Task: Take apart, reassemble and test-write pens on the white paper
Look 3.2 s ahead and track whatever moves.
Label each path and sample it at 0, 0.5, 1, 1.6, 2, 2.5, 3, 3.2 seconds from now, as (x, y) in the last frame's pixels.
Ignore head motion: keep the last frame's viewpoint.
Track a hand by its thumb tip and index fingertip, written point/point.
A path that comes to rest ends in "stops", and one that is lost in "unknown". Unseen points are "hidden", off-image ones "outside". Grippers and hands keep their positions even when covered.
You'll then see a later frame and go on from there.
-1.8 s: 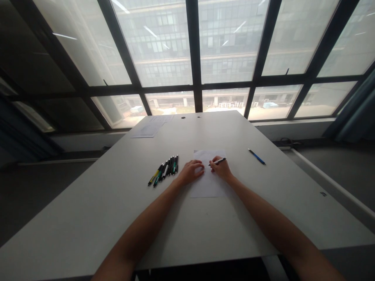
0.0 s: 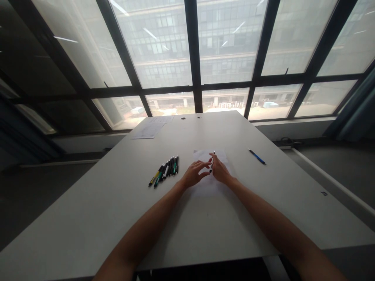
black and white pen: (212, 162) (212, 162) (214, 162) (240, 148) (250, 152) (248, 154) (245, 152) (253, 159)
left hand: (210, 173)/(212, 165) (211, 176)/(213, 170) (210, 177)/(211, 168) (201, 169)/(203, 168) (200, 168)/(202, 168) (200, 168)/(202, 169) (204, 168)/(206, 167) (205, 167)/(207, 166)
right hand: (213, 164)/(210, 154) (214, 162)/(208, 156) (214, 162)/(209, 158) (239, 149)/(239, 147) (250, 155)/(252, 154) (251, 156)/(252, 155) (249, 154)/(247, 153) (239, 154)/(237, 153)

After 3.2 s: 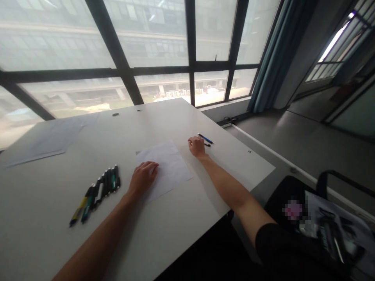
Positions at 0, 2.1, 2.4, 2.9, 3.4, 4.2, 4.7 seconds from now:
yellow and black pen: (82, 205) (92, 185) (147, 177) (154, 165) (155, 161) (154, 157) (152, 158)
left hand: (157, 168)/(159, 167) (94, 176)/(96, 169) (142, 167)/(142, 163) (146, 167)/(147, 165) (147, 166)/(147, 165) (143, 164)/(144, 162) (139, 164)/(139, 163)
right hand: (190, 143)/(188, 142) (176, 149)/(172, 149) (156, 160)/(155, 166) (159, 164)/(161, 167) (165, 153)/(165, 156) (167, 151)/(167, 149) (168, 151)/(168, 150)

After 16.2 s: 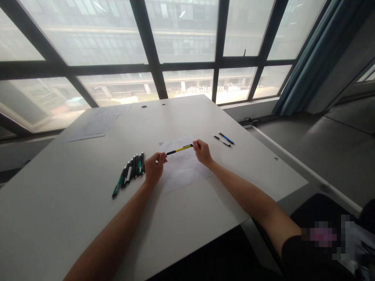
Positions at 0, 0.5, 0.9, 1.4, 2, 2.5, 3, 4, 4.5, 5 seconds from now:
left hand: (164, 154)/(166, 159) (163, 154)/(166, 159) (162, 154)/(165, 159) (164, 154)/(165, 154) (166, 156)/(164, 165) (169, 157)/(168, 154) stops
right hand: (194, 142)/(196, 149) (194, 143)/(197, 151) (192, 142)/(193, 150) (184, 148)/(184, 151) (185, 151)/(183, 154) (187, 149)/(185, 151) (188, 149)/(186, 151) (188, 150)/(187, 151) (185, 152)/(184, 153) (183, 156)/(185, 157)

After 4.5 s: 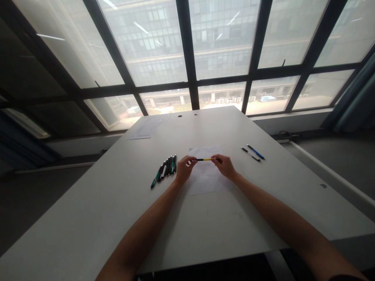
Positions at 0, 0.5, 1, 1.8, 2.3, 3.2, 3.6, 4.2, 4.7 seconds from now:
right hand: (212, 159)/(211, 160) (210, 163)/(211, 163) (209, 163)/(212, 165) (208, 164)/(209, 165) (209, 164)/(209, 165) (207, 165)/(206, 164) (208, 165)/(207, 164) (211, 163)/(210, 162) (213, 161)/(212, 160)

